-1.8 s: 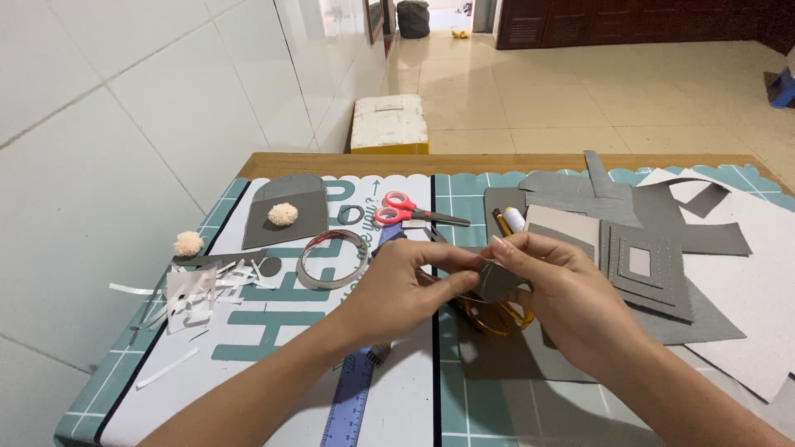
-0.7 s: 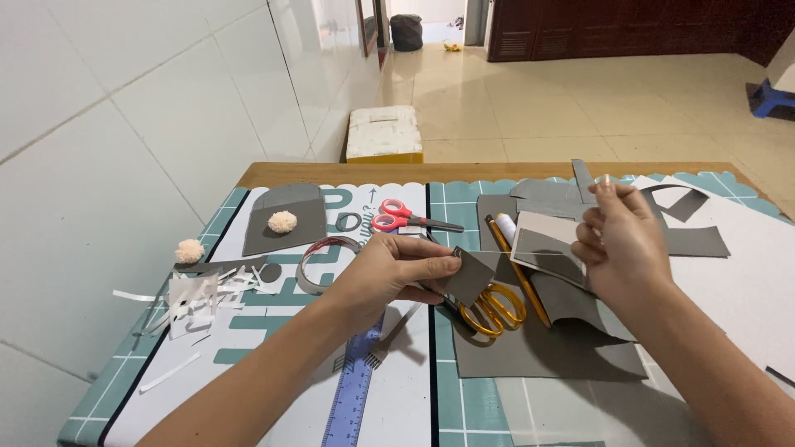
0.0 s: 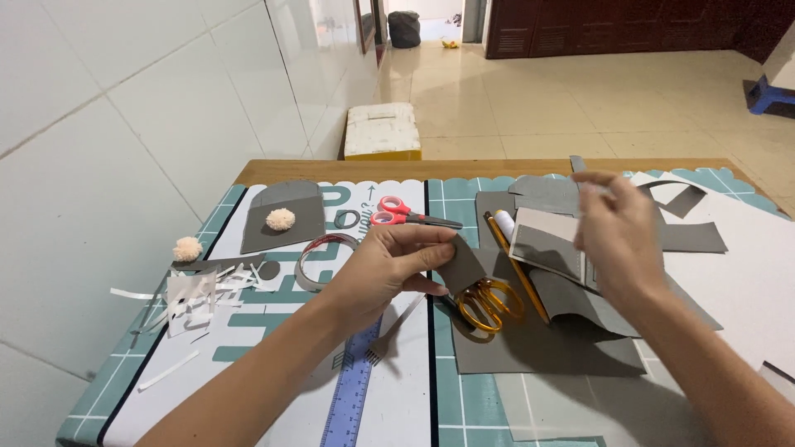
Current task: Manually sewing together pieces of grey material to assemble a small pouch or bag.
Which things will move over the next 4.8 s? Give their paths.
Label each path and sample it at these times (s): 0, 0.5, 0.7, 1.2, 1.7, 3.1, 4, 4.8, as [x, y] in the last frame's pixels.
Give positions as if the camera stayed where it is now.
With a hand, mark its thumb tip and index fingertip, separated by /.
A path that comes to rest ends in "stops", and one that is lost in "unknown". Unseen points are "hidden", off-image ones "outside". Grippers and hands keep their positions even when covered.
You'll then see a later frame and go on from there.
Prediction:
small grey fabric piece: [458, 266] [464, 274] [470, 274] [446, 253] [443, 258] [443, 257] [460, 256] [465, 258]
sewing needle with white thread: [579, 185] [482, 252] [480, 254] [473, 251] [467, 249] [466, 252] [468, 254] [473, 254]
left hand: [450, 252]/[462, 240] [466, 262]/[464, 254] [468, 267]/[476, 265] [455, 256]/[459, 244] [460, 261]/[456, 248] [459, 258]/[447, 249] [446, 258]/[451, 252] [450, 264]/[459, 257]
right hand: [589, 188]/[573, 177] [480, 251]/[474, 262] [482, 247]/[480, 261] [479, 251]/[476, 263] [475, 256]/[474, 274] [474, 261]/[471, 274] [479, 260]/[473, 272] [479, 254]/[471, 272]

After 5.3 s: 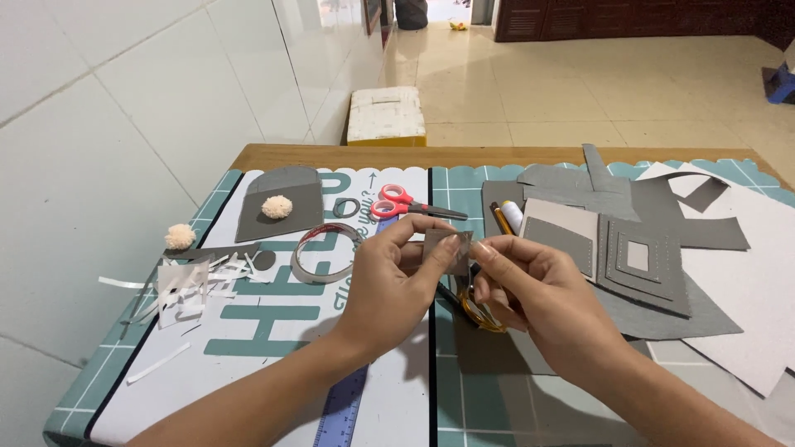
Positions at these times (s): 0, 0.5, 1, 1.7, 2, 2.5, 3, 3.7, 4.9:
small grey fabric piece: [448, 250] [441, 252] [440, 253] [463, 253] [462, 247] [485, 290] [469, 273] [477, 266] [471, 242]
sewing needle with white thread: [470, 243] [467, 250] [468, 251] [479, 252] [483, 243] [605, 176] [658, 169] [590, 184] [487, 235]
left hand: [459, 243]/[458, 238] [452, 245]/[458, 247] [458, 246]/[455, 249] [457, 255]/[466, 247] [461, 263]/[476, 260] [488, 284]/[486, 280] [472, 264]/[478, 265] [477, 268]/[491, 229] [478, 268]/[484, 241]
right hand: [480, 246]/[467, 266] [475, 257]/[467, 279] [477, 263]/[461, 277] [519, 215]/[493, 240] [490, 248]/[479, 260] [613, 169]/[615, 188] [657, 185]/[688, 180] [588, 193]/[605, 173] [493, 239]/[476, 239]

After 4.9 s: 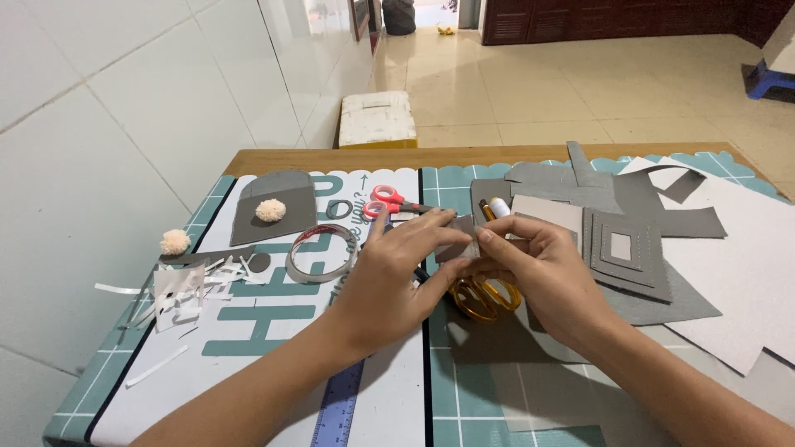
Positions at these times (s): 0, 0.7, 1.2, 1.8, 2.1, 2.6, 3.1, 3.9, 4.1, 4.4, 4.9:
small grey fabric piece: [460, 238] [456, 241] [460, 252] [458, 254] [458, 257] [460, 257] [460, 257] [462, 253] [463, 251] [472, 292] [476, 294]
sewing needle with white thread: [476, 231] [466, 239] [458, 259] [461, 241] [462, 244] [462, 245] [460, 243] [467, 244] [472, 253] [548, 199] [613, 171]
left hand: [467, 262]/[471, 236] [444, 235]/[447, 227] [463, 245]/[458, 243] [449, 242]/[451, 233] [453, 247]/[452, 237] [452, 248]/[451, 240] [452, 251]/[452, 238] [449, 254]/[464, 248] [458, 259]/[468, 255] [476, 288]/[476, 283] [468, 276]/[483, 261]
right hand: [481, 235]/[465, 235] [472, 248]/[458, 252] [463, 271]/[451, 267] [474, 258]/[459, 260] [474, 256]/[461, 260] [474, 259]/[462, 259] [475, 261]/[460, 260] [469, 246]/[458, 248] [480, 248]/[466, 259] [552, 186]/[549, 202] [599, 187]/[616, 164]

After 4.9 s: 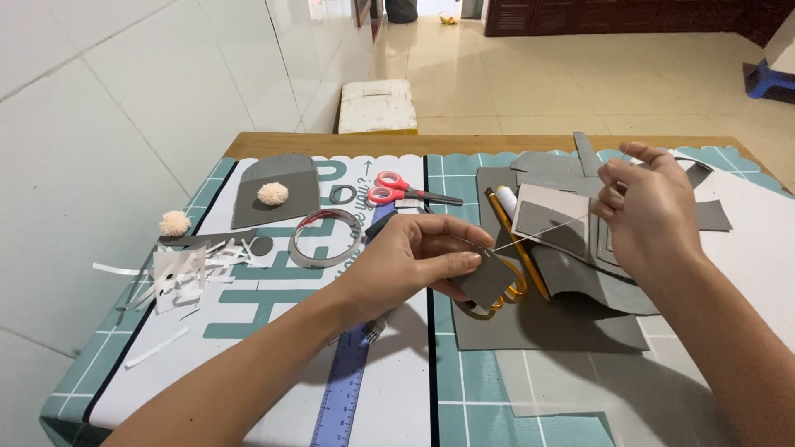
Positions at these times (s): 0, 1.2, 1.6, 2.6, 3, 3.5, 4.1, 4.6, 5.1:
small grey fabric piece: [486, 278] [472, 256] [483, 237] [454, 236] stops
sewing needle with white thread: [625, 159] [477, 232] [492, 221] [466, 247] [471, 235] stops
left hand: [479, 260]/[493, 246] [476, 256]/[454, 238] [481, 244]/[488, 238] [451, 216]/[463, 220] [457, 218]/[462, 218] [460, 223]/[466, 219] stops
right hand: [610, 175]/[628, 152] [483, 227]/[488, 243] [497, 218]/[500, 237] [468, 250]/[475, 276] [474, 244]/[468, 272] stops

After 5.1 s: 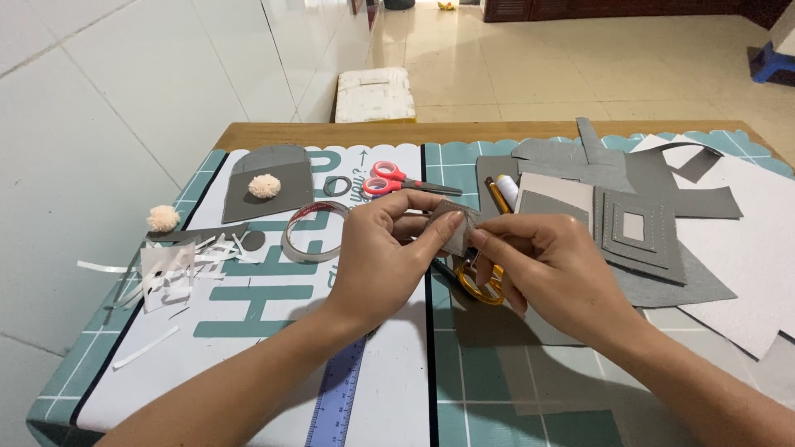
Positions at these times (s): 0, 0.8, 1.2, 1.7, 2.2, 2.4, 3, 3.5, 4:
small grey fabric piece: [455, 227] [468, 222] [473, 224] [477, 218] [472, 225] [461, 223] [461, 231] [479, 224] [486, 235]
sewing needle with white thread: [471, 225] [474, 224] [484, 217] [488, 222] [478, 226] [469, 216] [479, 216] [488, 228] [490, 226]
left hand: [461, 218]/[460, 212] [453, 231]/[465, 219] [450, 230]/[470, 223] [452, 241]/[475, 228] [463, 225]/[466, 212] [455, 212]/[457, 212] [464, 223]/[468, 217] [457, 228]/[472, 221] [470, 236]/[478, 231]
right hand: [474, 232]/[470, 270] [479, 228]/[496, 241] [510, 227]/[507, 240] [495, 231]/[510, 245] [481, 237]/[493, 237] [474, 246]/[473, 228] [491, 229]/[495, 226] [497, 230]/[508, 190] [494, 210]/[495, 230]

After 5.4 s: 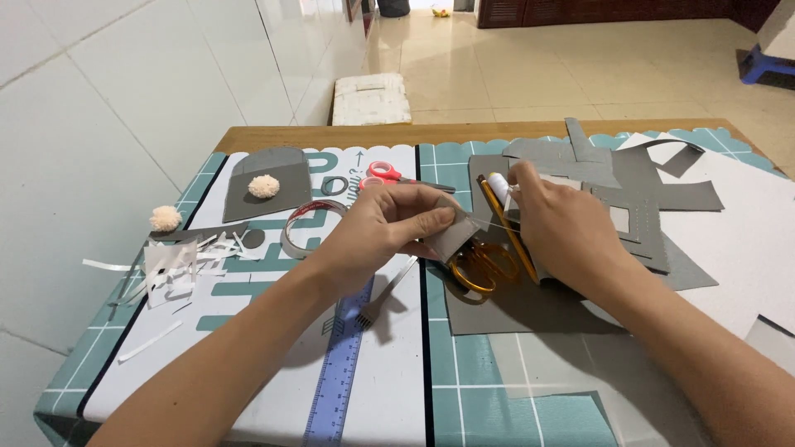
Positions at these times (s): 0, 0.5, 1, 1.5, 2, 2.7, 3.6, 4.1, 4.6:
small grey fabric piece: [452, 231] [457, 228] [467, 203] [467, 200] [458, 214] [466, 216] [468, 215] [468, 216] [469, 223]
sewing needle with white thread: [514, 171] [487, 183] [468, 207] [464, 201] [465, 200] [469, 208] [466, 208] [465, 209] [467, 214]
left hand: [454, 214]/[462, 208] [456, 223]/[445, 182] [458, 227]/[465, 204] [453, 208]/[454, 201] [443, 206]/[453, 189] [456, 213]/[453, 200] [458, 216]/[453, 200] [458, 217]/[455, 202] [460, 221]/[459, 211]
right hand: [523, 187]/[517, 186] [489, 190]/[477, 201] [471, 209]/[460, 221] [471, 215]/[460, 222] [482, 214]/[488, 231] [480, 215]/[477, 233] [481, 215]/[480, 236] [479, 217]/[483, 238] [484, 222]/[493, 245]

